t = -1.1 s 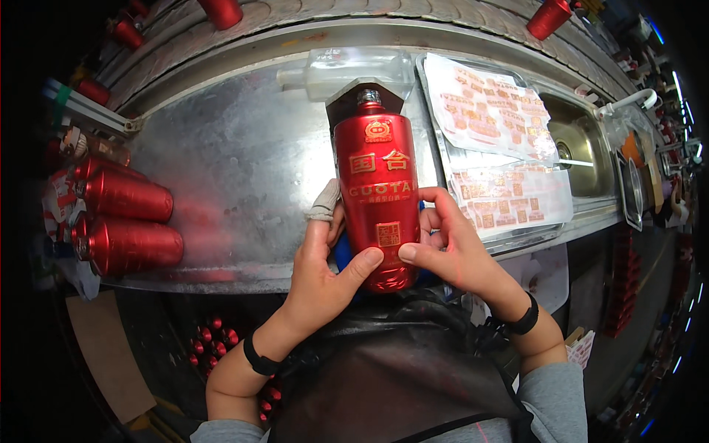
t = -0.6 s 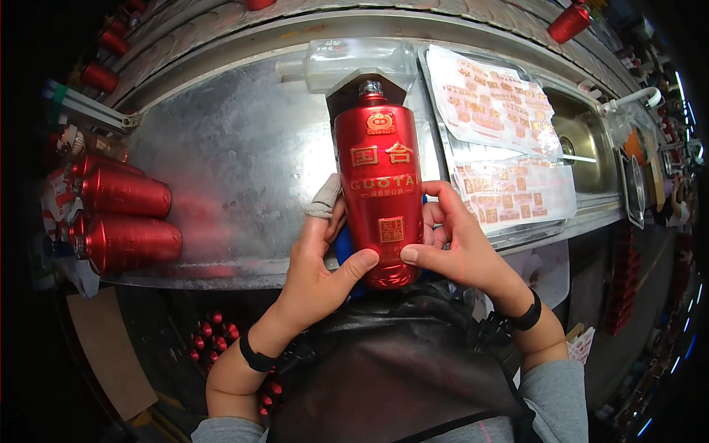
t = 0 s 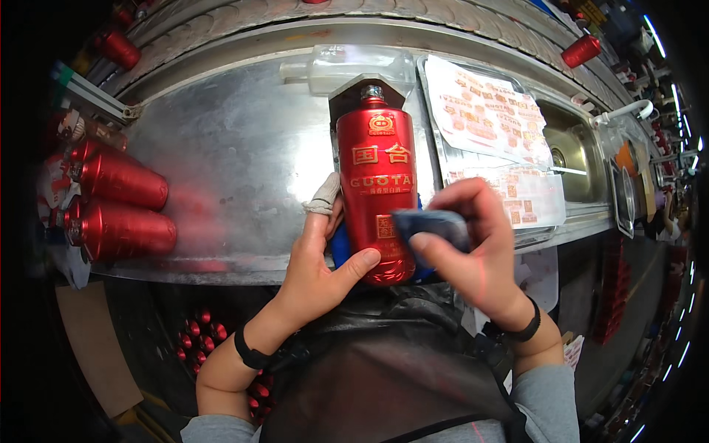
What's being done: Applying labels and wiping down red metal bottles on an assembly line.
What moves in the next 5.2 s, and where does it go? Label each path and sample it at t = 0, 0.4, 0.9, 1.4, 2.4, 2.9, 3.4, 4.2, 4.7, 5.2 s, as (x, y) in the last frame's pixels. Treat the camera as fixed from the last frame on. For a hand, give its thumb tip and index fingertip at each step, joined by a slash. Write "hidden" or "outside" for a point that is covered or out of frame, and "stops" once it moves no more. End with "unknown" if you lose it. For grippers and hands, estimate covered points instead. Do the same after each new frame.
dark blue scraper card: (430, 229) (428, 231) (456, 238) (455, 235) (372, 293) (431, 264) (461, 246) (445, 251) (445, 237) (436, 227)
left hand: (379, 252)/(335, 174) (378, 250)/(336, 175) (393, 267)/(398, 225) (385, 251)/(394, 213) (334, 271)/(338, 230) (371, 288)/(380, 248) (389, 268)/(397, 239) (385, 262)/(387, 222) (390, 254)/(398, 222) (367, 273)/(374, 239)
right hand: (421, 241)/(433, 198) (421, 224)/(432, 206) (448, 232)/(462, 218) (446, 230)/(458, 213) (384, 311)/(365, 303) (430, 268)/(434, 252) (458, 242)/(468, 227) (446, 245)/(454, 229) (442, 235)/(447, 207) (426, 229)/(439, 201)

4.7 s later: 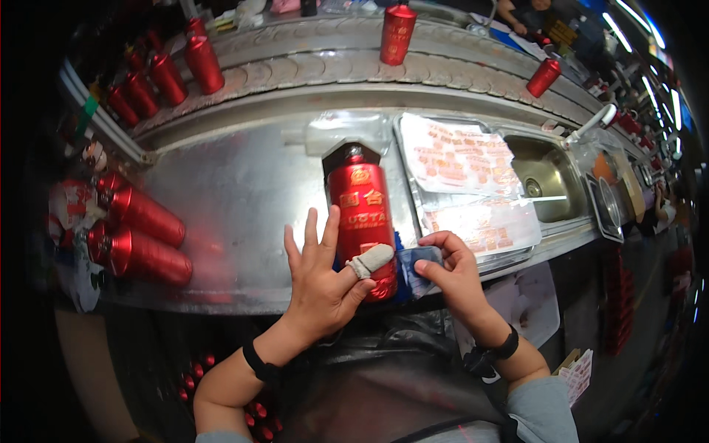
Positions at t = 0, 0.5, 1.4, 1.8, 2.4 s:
left hand: (373, 282)/(377, 256) (356, 300)/(361, 273) (349, 310)/(351, 281) (294, 161)/(303, 160) (339, 159)/(336, 160)
right hand: (417, 265)/(419, 242) (402, 261)/(412, 238) (432, 256)/(433, 242) (392, 297)/(406, 247) (378, 297)/(394, 233)

